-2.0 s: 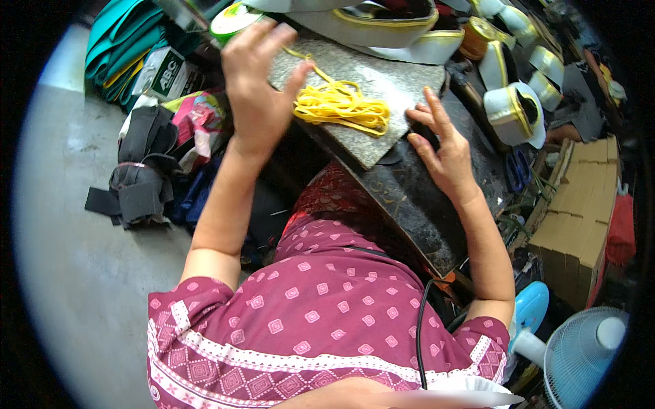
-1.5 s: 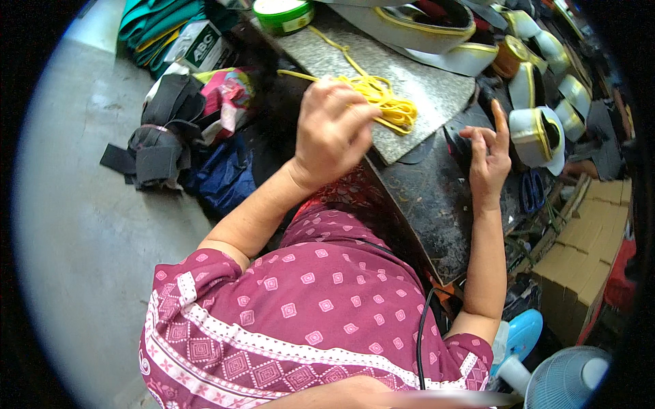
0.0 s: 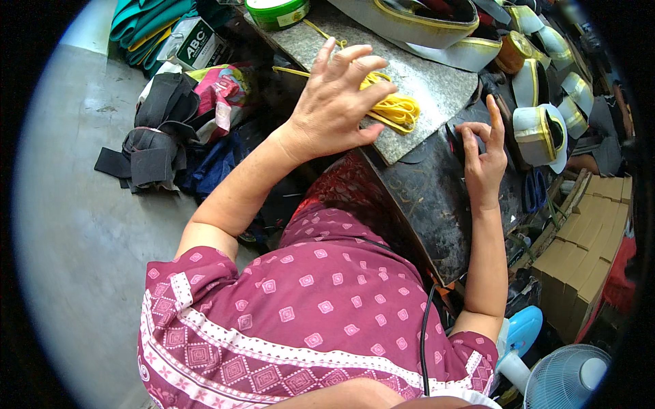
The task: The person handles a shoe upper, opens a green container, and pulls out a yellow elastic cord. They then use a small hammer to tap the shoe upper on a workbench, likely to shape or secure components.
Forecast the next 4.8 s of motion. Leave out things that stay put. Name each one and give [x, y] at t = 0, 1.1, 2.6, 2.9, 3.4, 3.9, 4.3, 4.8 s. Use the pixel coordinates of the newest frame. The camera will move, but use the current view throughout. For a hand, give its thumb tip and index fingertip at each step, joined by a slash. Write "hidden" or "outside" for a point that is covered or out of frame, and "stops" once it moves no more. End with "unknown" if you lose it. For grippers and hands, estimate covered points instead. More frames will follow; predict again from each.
bundle of yellow elastic cord: [387, 104] [368, 96] [349, 75] [353, 80] stops
left hand: [376, 116]/[391, 87] [322, 85]/[333, 67] [301, 49]/[325, 26] [344, 53]/[335, 26] [409, 134]/[420, 123] [404, 131]/[418, 123] [404, 129]/[418, 120] [412, 137]/[423, 124]
right hand: [465, 129]/[490, 97] [471, 129]/[497, 97] [470, 126]/[496, 96] [476, 121]/[500, 94] [452, 173]/[456, 134] [426, 208]/[433, 159] [429, 209]/[431, 160] [422, 201]/[437, 153]

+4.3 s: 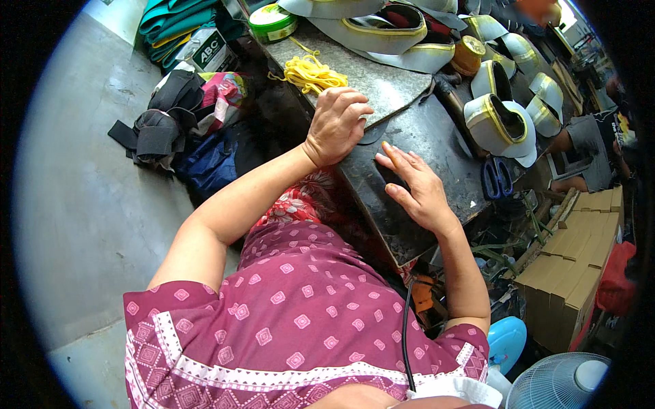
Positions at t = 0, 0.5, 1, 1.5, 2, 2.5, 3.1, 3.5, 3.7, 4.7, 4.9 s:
left hand: [361, 121]/[370, 110] [368, 128]/[375, 113] [371, 132]/[375, 116] [369, 132]/[374, 119] [387, 172]/[377, 165] [386, 157]/[385, 148] [420, 128]/[420, 104] [444, 119]/[446, 113] [442, 100]/[445, 117] [423, 90]/[434, 119] [445, 114]/[436, 114]
right hand: [382, 189]/[383, 145] [380, 188]/[392, 142] [393, 218]/[403, 170] [488, 158]/[447, 130] [457, 158]/[440, 182] [425, 120]/[418, 120] [440, 120]/[425, 109] [461, 135]/[441, 91] [455, 139]/[434, 93] [446, 142]/[429, 95] [448, 138]/[440, 92]

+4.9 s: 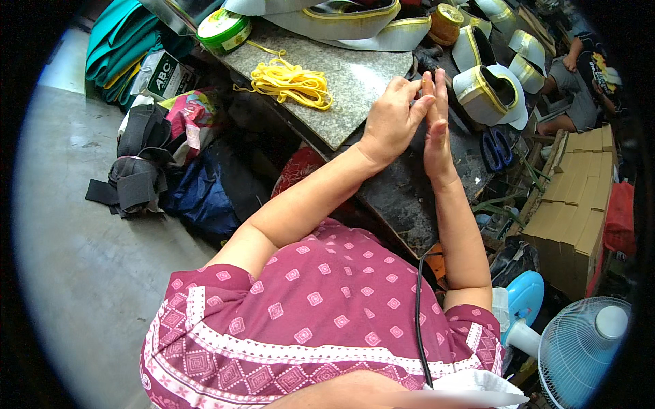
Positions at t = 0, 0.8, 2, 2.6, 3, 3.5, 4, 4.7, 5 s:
left hand: [437, 96]/[425, 95] [413, 94]/[406, 111] [399, 93]/[390, 93] [416, 112]/[407, 106] [408, 113]/[395, 139] [411, 132]/[415, 125] [408, 133]/[411, 140] [411, 130]/[419, 148] [412, 140]/[416, 149]
right hand: [447, 125]/[426, 71] [430, 136]/[409, 79] [418, 139]/[404, 83] [434, 138]/[409, 82] [469, 115]/[463, 71] [502, 150]/[426, 105] [487, 172]/[410, 126] [428, 146]/[484, 98] [411, 149]/[462, 92]

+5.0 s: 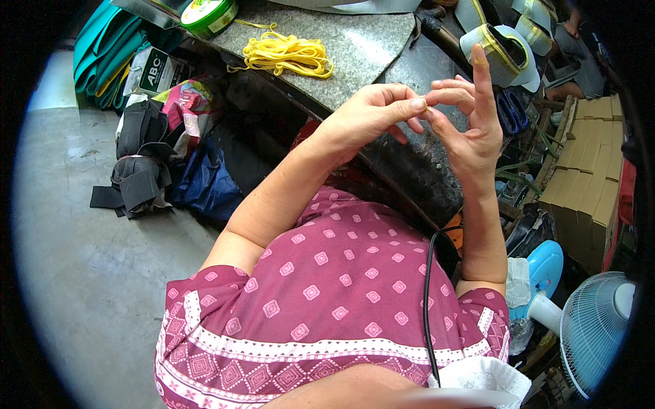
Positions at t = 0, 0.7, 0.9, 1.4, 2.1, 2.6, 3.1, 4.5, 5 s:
left hand: [425, 102]/[429, 112] [416, 119]/[397, 33] [403, 90]/[366, 17] [411, 90]/[378, 20] [442, 129]/[452, 108] [362, 61]/[364, 96] [270, 144]/[270, 137] [275, 129]/[278, 126] [332, 108]/[352, 119]
right hand: [425, 111]/[473, 49] [435, 120]/[466, 55] [452, 110]/[493, 50] [440, 92]/[478, 50] [445, 112]/[465, 61] [420, 153]/[483, 59] [511, 78]/[556, 54] [476, 125]/[508, 78] [404, 117]/[428, 60]

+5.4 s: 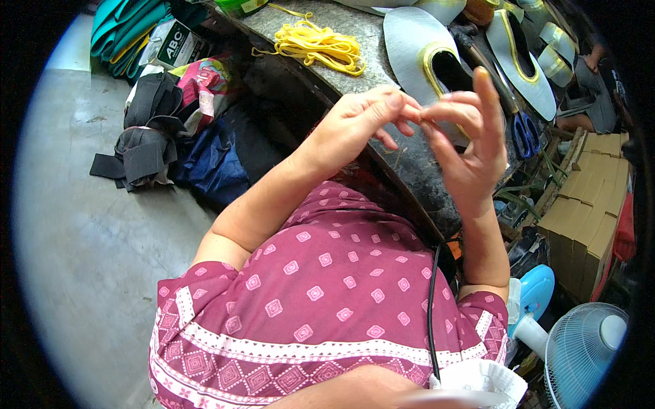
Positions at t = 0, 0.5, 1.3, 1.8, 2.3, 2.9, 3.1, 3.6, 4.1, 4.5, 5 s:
grey shoe upper with yellow trim: [432, 65] [432, 65] [432, 65] [432, 65] [468, 66] [480, 64] [502, 99] [452, 119] [444, 108] [439, 100] [431, 101]
small dark hammer: [476, 56] [476, 56] [476, 56] [476, 56] [476, 56] [476, 56] [476, 56] [476, 56] [476, 59] [513, 70] [475, 64]
left hand: [397, 93]/[420, 114] [456, 158]/[470, 130] [450, 145]/[452, 130] [337, 166]/[323, 143] [500, 156]/[495, 119] [486, 126]/[481, 113] [474, 105]/[474, 101] [432, 88]/[427, 84] [430, 78]/[420, 70] [426, 59]/[407, 52] [413, 60]/[405, 49]
right hand: [430, 121]/[478, 64] [481, 143]/[546, 110] [455, 136]/[535, 87] [524, 120]/[539, 101] [539, 155]/[491, 109] [495, 130]/[508, 107] [517, 158]/[511, 112] [469, 205]/[478, 174] [473, 66]/[481, 50] [509, 59]/[503, 48] [476, 68]/[479, 50]

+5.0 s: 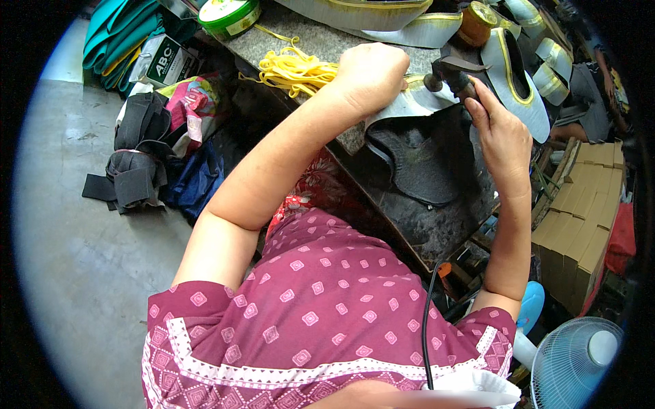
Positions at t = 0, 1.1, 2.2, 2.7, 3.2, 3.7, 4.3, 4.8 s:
small dark hammer: [468, 92] [457, 86] [452, 83] [450, 84] [448, 84] [439, 94] [469, 76] [452, 78]
left hand: [403, 86]/[395, 73] [404, 79]/[403, 69] [404, 81]/[400, 64] [404, 92]/[401, 80] [401, 90]/[392, 73] [396, 93]/[393, 83] [400, 72]/[397, 71] [411, 80]/[397, 72]
right hand: [468, 96]/[473, 75] [456, 92]/[464, 72] [454, 92]/[460, 73] [449, 86]/[452, 66] [448, 96]/[454, 73] [437, 99]/[444, 72] [465, 86]/[471, 60] [453, 86]/[460, 65]

